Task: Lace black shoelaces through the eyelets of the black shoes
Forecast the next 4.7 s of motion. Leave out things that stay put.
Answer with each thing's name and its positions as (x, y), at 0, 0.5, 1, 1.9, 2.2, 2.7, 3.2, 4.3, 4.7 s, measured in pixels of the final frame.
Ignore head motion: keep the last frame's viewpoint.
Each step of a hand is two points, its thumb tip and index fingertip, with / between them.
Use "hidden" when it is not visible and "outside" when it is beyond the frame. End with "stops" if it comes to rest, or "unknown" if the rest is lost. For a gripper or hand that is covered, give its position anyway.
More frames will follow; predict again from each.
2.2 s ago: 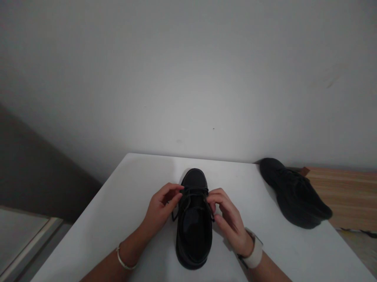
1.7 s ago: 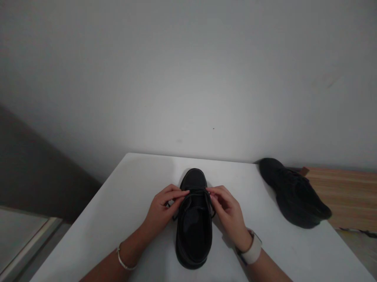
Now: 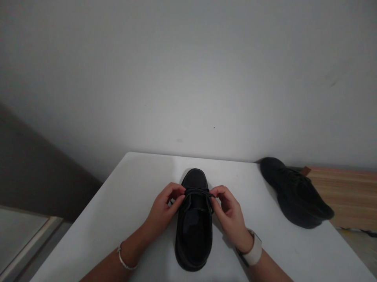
left hand: (183, 195)/(186, 194) (183, 196)/(186, 198) (180, 193)/(182, 198) (180, 196)/(180, 193) (178, 192)/(177, 192) (179, 190)/(176, 191) (180, 189)/(178, 189) (179, 189)/(181, 190) (179, 191)/(182, 192)
right hand: (212, 196)/(210, 195) (214, 196)/(213, 195) (212, 196)/(211, 197) (216, 195)/(215, 195) (220, 190)/(219, 191) (222, 190)/(221, 191) (222, 188)/(220, 189) (222, 192)/(220, 191) (222, 192)/(220, 192)

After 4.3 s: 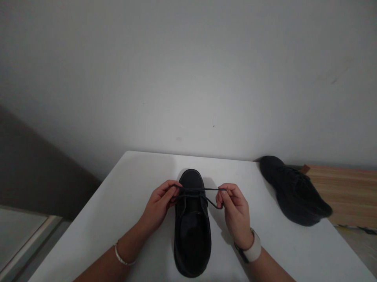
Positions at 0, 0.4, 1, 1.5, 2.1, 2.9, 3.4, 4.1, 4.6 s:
black shoelace: (198, 193) (198, 196) (199, 197) (194, 197) (193, 197) (199, 208) (201, 207) (199, 204) (199, 204)
left hand: (178, 187)/(180, 188) (179, 189)/(182, 190) (178, 188)/(180, 191) (166, 179)/(165, 178) (151, 177)/(151, 174) (149, 226)/(145, 235) (182, 198)/(186, 191) (183, 197)/(185, 197) (181, 193)/(179, 200)
right hand: (222, 190)/(219, 189) (222, 190)/(220, 190) (224, 189)/(222, 189) (229, 187)/(224, 189) (233, 188)/(232, 191) (264, 212)/(238, 250) (236, 190)/(205, 201) (209, 195)/(203, 195) (206, 198)/(205, 197)

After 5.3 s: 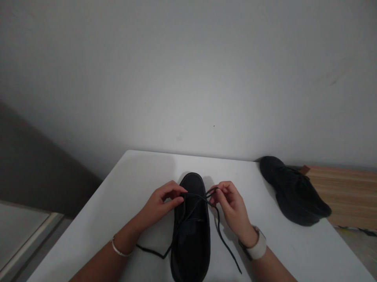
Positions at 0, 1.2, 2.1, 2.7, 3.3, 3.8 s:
black shoelace: (204, 201) (226, 189) (207, 196) (209, 197) (215, 199) (226, 195)
right hand: (216, 189)/(217, 191) (264, 181)/(266, 182) (208, 199)/(208, 198) (207, 200)/(209, 204) (223, 191)/(225, 198) (244, 187)/(244, 191)

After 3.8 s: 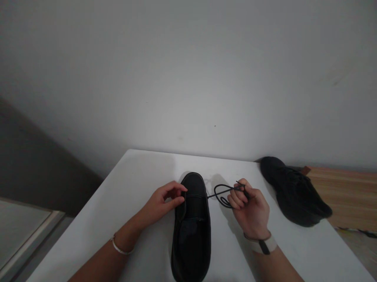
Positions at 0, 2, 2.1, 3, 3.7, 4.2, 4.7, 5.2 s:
black leather shoe: (191, 227) (184, 245) (184, 245) (189, 234) (192, 227) (193, 222) (194, 224) (194, 227)
black shoelace: (227, 195) (94, 252) (93, 220) (77, 269) stops
left hand: (185, 198)/(187, 193) (109, 218)/(125, 211) (102, 203)/(110, 195) (141, 251)/(164, 242) outside (195, 260)/(201, 260) (195, 249)/(198, 234) (197, 241)/(200, 220)
right hand: (245, 187)/(245, 191) outside (202, 275)/(187, 275) (203, 217)/(193, 212) (198, 181)/(197, 183) stops

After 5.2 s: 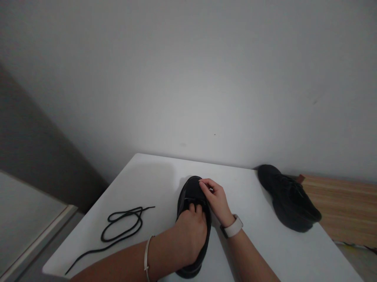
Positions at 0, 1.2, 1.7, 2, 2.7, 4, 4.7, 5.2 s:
black leather shoe: (193, 223) (190, 226) (189, 225) (190, 226) (190, 226) hidden (125, 171) (124, 171)
gray insole: (193, 215) (107, 194) (135, 205) (136, 206) hidden hidden (116, 223) (116, 223)
left hand: (196, 238)/(199, 219) (87, 219)/(108, 202) (121, 244)/(128, 219) (126, 244)/(133, 221) unknown
right hand: (199, 182)/(197, 183) (200, 183)/(197, 184) (199, 183)/(197, 184) (199, 183)/(197, 184) (200, 183)/(197, 184) (223, 181)/(213, 183) (219, 180)/(210, 186) (216, 183)/(211, 186)

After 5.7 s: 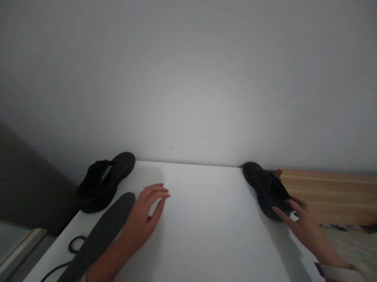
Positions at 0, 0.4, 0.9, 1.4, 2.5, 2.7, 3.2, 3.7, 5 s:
black leather shoe: (269, 193) (259, 210) (180, 222) (178, 225) (183, 223) stops
black shoelace: (270, 179) (270, 179) (270, 179) (270, 179) (186, 203) (186, 204) (186, 207) (186, 208) (182, 207)
left hand: (163, 200)/(170, 198) (184, 207)/(188, 210) (176, 207)/(180, 191) (178, 218)/(184, 206) (185, 213)/(186, 211) (180, 213)/(185, 211) (179, 215)/(185, 217) (181, 214)/(185, 216) (175, 204)/(176, 208)
right hand: (277, 205)/(280, 202) (260, 212)/(258, 209) (169, 256)/(176, 261) (185, 251)/(179, 243) (198, 206)/(191, 209) (198, 205)/(190, 209) (196, 212)/(190, 209) (187, 217)/(185, 213) (191, 210)/(189, 209)

